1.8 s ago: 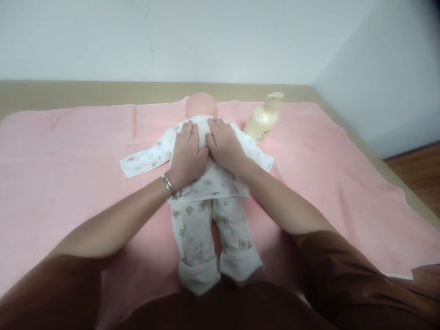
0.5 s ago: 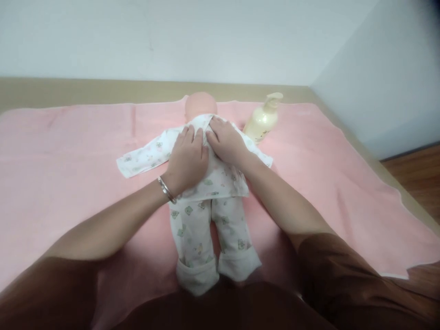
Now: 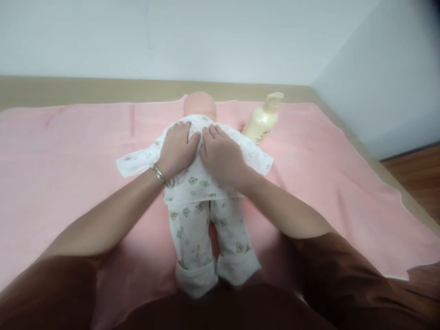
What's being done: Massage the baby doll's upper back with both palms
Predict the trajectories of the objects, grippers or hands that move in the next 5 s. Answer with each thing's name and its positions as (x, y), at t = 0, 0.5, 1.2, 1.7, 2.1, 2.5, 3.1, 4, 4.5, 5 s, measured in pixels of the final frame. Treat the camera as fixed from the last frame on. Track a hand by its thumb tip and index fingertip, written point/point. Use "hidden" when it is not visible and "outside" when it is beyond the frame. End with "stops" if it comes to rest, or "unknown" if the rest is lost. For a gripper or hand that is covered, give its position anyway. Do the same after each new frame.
left hand: (197, 133)/(197, 135) (201, 141)/(205, 138) (193, 133)/(196, 126) (194, 135)/(196, 125) (193, 135)/(197, 126) (193, 135)/(196, 125) (193, 133)/(198, 128) stops
right hand: (204, 143)/(204, 128) (208, 131)/(206, 125) (201, 146)/(199, 131) (203, 137)/(201, 120) (211, 131)/(201, 112) (207, 134)/(199, 120) (202, 137)/(196, 120) (202, 140)/(197, 123) (200, 141)/(194, 131) (279, 75)/(295, 22)

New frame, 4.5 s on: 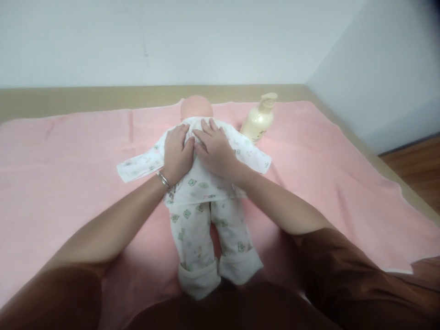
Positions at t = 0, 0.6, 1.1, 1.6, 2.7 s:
left hand: (191, 137)/(196, 132) (191, 138)/(196, 131) (195, 139)/(191, 122) unknown
right hand: (198, 144)/(191, 134) (272, 76)/(284, 26) (256, 95)/(265, 106) (257, 91)/(267, 102) (264, 94)/(269, 99)

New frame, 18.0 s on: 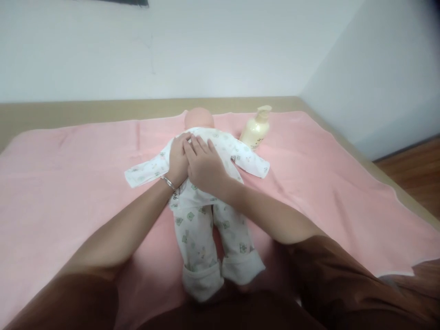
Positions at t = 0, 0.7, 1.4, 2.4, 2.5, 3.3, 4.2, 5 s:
right hand: (193, 158)/(186, 140) (193, 162)/(186, 143) (199, 147)/(193, 134) (195, 163)/(179, 147) (194, 163)/(177, 148) (197, 155)/(191, 139) (205, 142)/(202, 130) (207, 140)/(204, 129)

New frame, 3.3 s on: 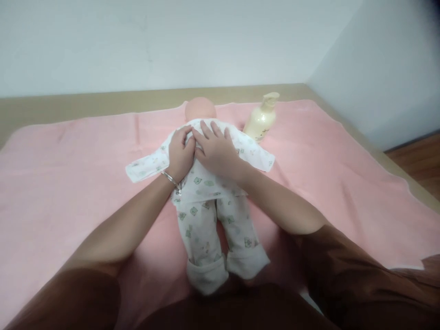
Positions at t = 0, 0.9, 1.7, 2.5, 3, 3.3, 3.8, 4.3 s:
left hand: (192, 138)/(195, 129) (204, 146)/(202, 131) (203, 146)/(206, 132) (201, 142)/(204, 130) (197, 137)/(201, 129) (206, 140)/(208, 137) (199, 140)/(200, 126) (200, 141)/(198, 128)
right hand: (199, 148)/(192, 131) (207, 134)/(203, 121) (209, 132)/(205, 120) (206, 136)/(201, 124) (204, 140)/(205, 134) (207, 136)/(205, 123) (207, 140)/(206, 130) (209, 136)/(204, 124)

